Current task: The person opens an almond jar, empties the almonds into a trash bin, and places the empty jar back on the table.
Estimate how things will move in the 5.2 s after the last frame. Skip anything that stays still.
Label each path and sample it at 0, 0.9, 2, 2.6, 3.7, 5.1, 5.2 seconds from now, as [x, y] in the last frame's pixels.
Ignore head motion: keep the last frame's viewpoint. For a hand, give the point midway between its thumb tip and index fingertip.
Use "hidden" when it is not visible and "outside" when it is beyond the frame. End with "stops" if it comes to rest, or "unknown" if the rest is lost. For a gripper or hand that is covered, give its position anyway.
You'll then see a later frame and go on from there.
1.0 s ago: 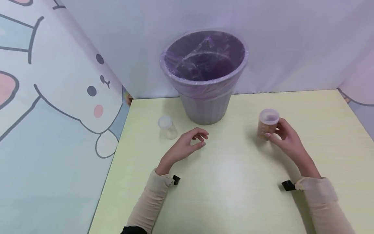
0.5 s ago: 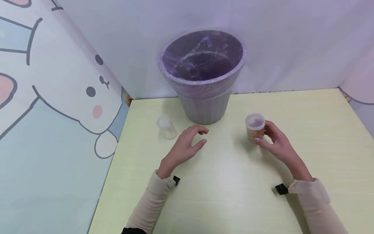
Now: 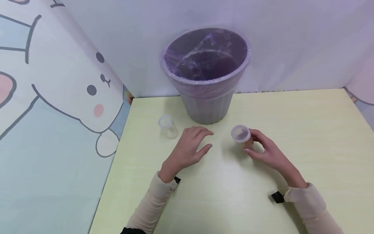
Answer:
clear almond jar: [244, 140] [229, 156] [224, 164] [224, 163] [222, 163] [227, 170] [227, 170]
translucent jar lid: [241, 133] [221, 153] [214, 159] [216, 157] [214, 154] hidden hidden
left hand: [213, 141] [223, 154] [217, 160] [219, 155] [214, 151] [222, 158] [222, 157]
right hand: [247, 142] [229, 159] [220, 168] [220, 166] [218, 169] [221, 173] [221, 174]

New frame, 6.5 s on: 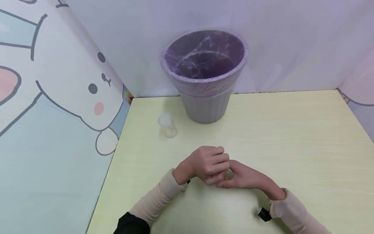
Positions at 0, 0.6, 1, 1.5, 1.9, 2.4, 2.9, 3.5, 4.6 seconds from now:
clear almond jar: [227, 173] [225, 172] [224, 171] [226, 160] [227, 152] [219, 144] [217, 141] [219, 141] [220, 147]
translucent jar lid: hidden hidden hidden hidden [227, 143] [222, 135] [226, 137] [229, 138] [232, 144]
left hand: [223, 169] [224, 164] [227, 163] [230, 152] [232, 147] [223, 141] [225, 143] [227, 141] [228, 148]
right hand: [216, 183] [217, 177] [216, 172] [214, 161] [219, 155] [228, 143] [229, 137] [230, 137] [232, 143]

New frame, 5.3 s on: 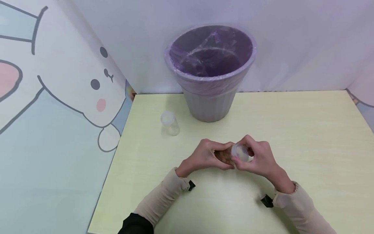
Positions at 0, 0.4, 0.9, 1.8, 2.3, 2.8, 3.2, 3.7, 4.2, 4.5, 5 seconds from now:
clear almond jar: [226, 155] [230, 151] [226, 153] [221, 148] [220, 147] [220, 146] stops
translucent jar lid: [240, 153] [243, 145] [236, 148] [233, 146] [231, 145] [231, 144] stops
left hand: [236, 160] [239, 153] [234, 160] [230, 153] [229, 151] [228, 149] [227, 150] [227, 149] [227, 150] [226, 149] [225, 148]
right hand: [238, 155] [241, 145] [236, 149] [231, 149] [231, 145] [232, 145] [232, 145] [232, 146] [235, 149] [236, 151] [238, 154]

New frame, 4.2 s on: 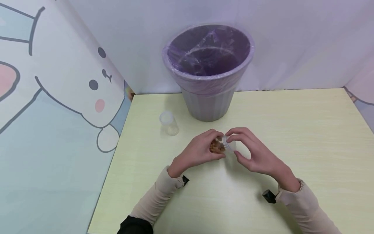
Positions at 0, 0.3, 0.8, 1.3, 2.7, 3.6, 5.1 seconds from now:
clear almond jar: [218, 144] [218, 144] [217, 143] [218, 145] [217, 144] [216, 142] [211, 138]
left hand: [226, 149] [224, 148] [223, 147] [225, 148] [224, 147] [221, 146] [216, 141]

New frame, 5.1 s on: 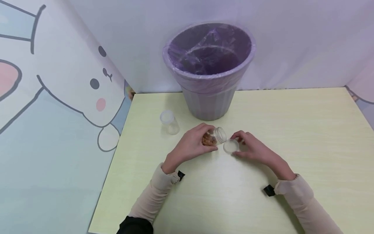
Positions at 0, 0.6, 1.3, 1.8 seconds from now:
clear almond jar: [212, 137] [212, 136] [198, 118] [194, 90]
left hand: [217, 140] [217, 139] [204, 122] [202, 94]
right hand: [234, 147] [234, 149] [255, 108] [268, 63]

